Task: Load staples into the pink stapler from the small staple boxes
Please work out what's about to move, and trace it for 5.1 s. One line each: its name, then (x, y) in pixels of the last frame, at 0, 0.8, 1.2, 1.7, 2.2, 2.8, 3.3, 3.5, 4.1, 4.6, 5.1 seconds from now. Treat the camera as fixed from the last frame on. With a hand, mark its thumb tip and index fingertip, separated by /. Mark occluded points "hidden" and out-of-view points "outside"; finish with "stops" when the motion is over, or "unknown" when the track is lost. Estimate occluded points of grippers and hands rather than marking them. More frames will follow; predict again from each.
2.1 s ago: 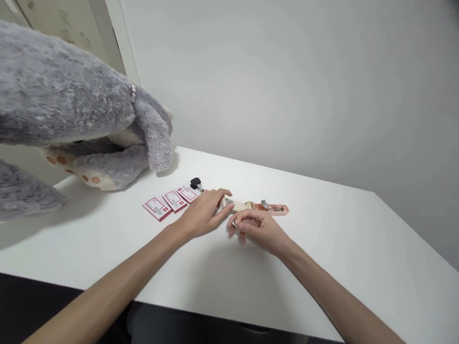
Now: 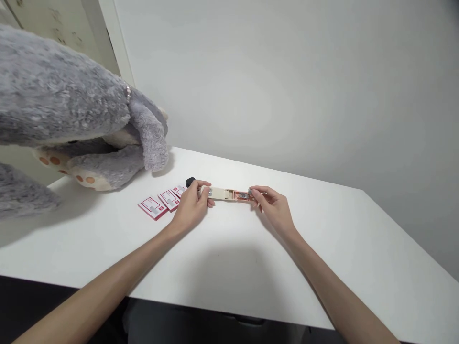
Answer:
pink and cream stapler: (234, 196) (233, 197) (233, 197) (233, 198) (233, 196) (236, 191) (241, 202) stops
left hand: (211, 187)/(211, 187) (210, 187)/(211, 186) (211, 187)/(212, 187) (213, 188)/(213, 188) (209, 186)/(210, 187) (215, 187)/(211, 186) (228, 207)/(224, 196) (229, 209)/(226, 198) (230, 212)/(227, 201) stops
right hand: (253, 191)/(250, 192) (248, 195)/(247, 198) (248, 195)/(247, 198) (247, 195)/(248, 195) (260, 189)/(260, 190) (264, 184)/(259, 187) (256, 189)/(255, 184) (253, 193)/(252, 186) (247, 199)/(248, 190) stops

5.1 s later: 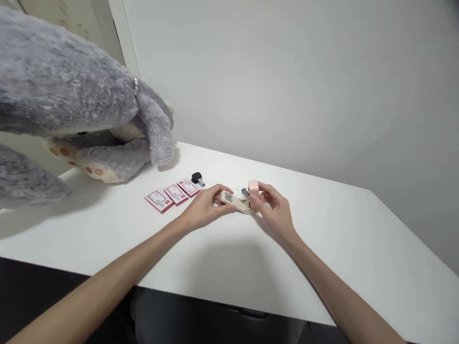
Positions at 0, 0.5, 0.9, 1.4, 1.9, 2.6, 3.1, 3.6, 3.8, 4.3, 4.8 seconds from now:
pink and cream stapler: (245, 199) (242, 201) (242, 200) (247, 196) (249, 197) (251, 197) (261, 219) stops
small red and white staple box: (159, 201) (159, 201) (159, 201) (159, 201) (159, 201) (164, 211) (191, 220) (218, 228) (213, 219) (234, 219) (253, 215)
small red and white staple box: (176, 194) (176, 194) (176, 194) (176, 194) (180, 199) (185, 206) (209, 216) (233, 227) (228, 218) (249, 221) (247, 226)
small red and white staple box: (189, 187) (189, 187) (189, 187) (189, 187) (197, 198) (204, 207) (252, 233) stops
left hand: (236, 207)/(233, 197) (237, 212)/(234, 200) (238, 211)/(235, 199) (219, 191)/(219, 178) (208, 187)/(191, 171) (207, 218)/(201, 196) (245, 246)/(255, 222) (233, 243)/(236, 213) (231, 236)/(232, 206) (249, 240)/(251, 199) (262, 229)/(262, 190)
right hand: (251, 196)/(251, 187) (247, 201)/(249, 195) (242, 203)/(243, 194) (247, 195)/(247, 190) (248, 195)/(248, 189) (251, 203)/(254, 184) (270, 229)/(271, 208) (284, 242)/(281, 223) stops

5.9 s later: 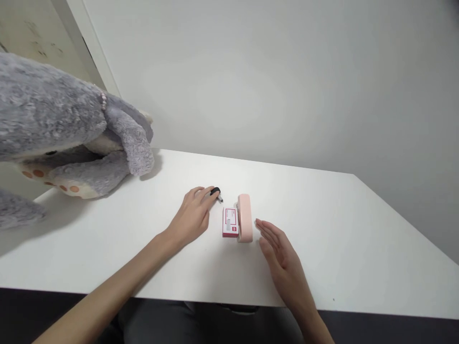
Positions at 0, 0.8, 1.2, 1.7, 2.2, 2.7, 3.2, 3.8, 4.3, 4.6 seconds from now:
pink and cream stapler: (245, 218) (245, 218) (245, 218) (245, 218) (248, 221) (278, 222) (316, 217) (332, 216) (331, 212) (331, 212)
small red and white staple box: (230, 221) (230, 221) (230, 221) (230, 221) (235, 227) (266, 227) (307, 223) (325, 222) stops
small red and white staple box: (229, 226) (229, 226) (229, 226) (229, 226) (233, 231) (264, 230) (303, 226) (321, 224) stops
small red and white staple box: (229, 232) (229, 232) (229, 232) (229, 232) (234, 234) (263, 233) (301, 227) (317, 226) stops
black-headed keys: (216, 193) (229, 202) (229, 204) (229, 204) (229, 206) (254, 206) (287, 205) (302, 205) stops
left hand: (205, 208)/(219, 193) (208, 215)/(229, 194) (201, 211)/(216, 191) (155, 204)/(167, 187) (153, 206)/(166, 189) (153, 205)/(165, 189) (154, 204)/(166, 189) (158, 203)/(166, 190) (178, 196)/(178, 182) (194, 186)/(191, 174)
right hand: (263, 239)/(260, 224) (262, 240)/(260, 224) (264, 239)/(260, 225) (169, 256)/(175, 226) (189, 210)/(206, 195) (217, 211)/(230, 196) (254, 211)/(260, 195) (272, 207)/(272, 194) (239, 200)/(243, 185) (232, 195)/(236, 182)

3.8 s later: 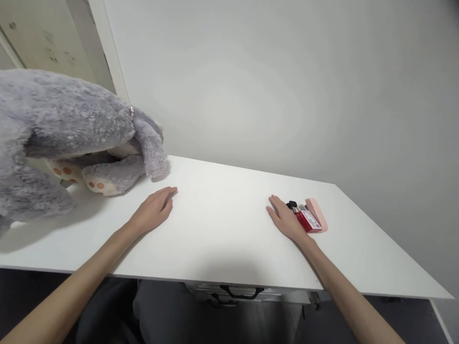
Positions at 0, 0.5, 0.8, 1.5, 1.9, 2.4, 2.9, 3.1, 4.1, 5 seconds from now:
left hand: (172, 200)/(177, 191) (187, 196)/(186, 184) (200, 188)/(197, 178) (200, 189)/(199, 181) stops
right hand: (268, 208)/(268, 198) (241, 201)/(243, 189) (235, 197)/(237, 186) stops

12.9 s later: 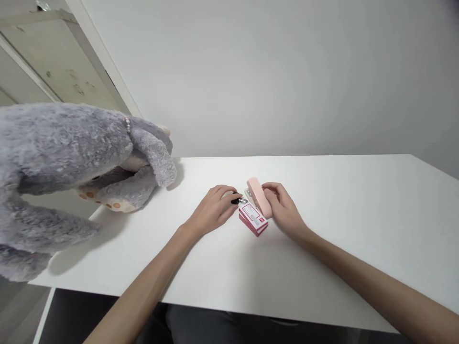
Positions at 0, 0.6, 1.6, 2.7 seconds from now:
small red and white staple box: (254, 216) (254, 216) (241, 206) (238, 211)
small red and white staple box: (252, 221) (252, 221) (240, 211) (237, 215)
small red and white staple box: (250, 225) (250, 225) (239, 216) (235, 219)
black-headed keys: (237, 200) (212, 190) (202, 189) (202, 189)
left hand: (236, 206)/(244, 198) (213, 193)/(219, 187) (242, 221)/(241, 195) (242, 219)/(246, 209)

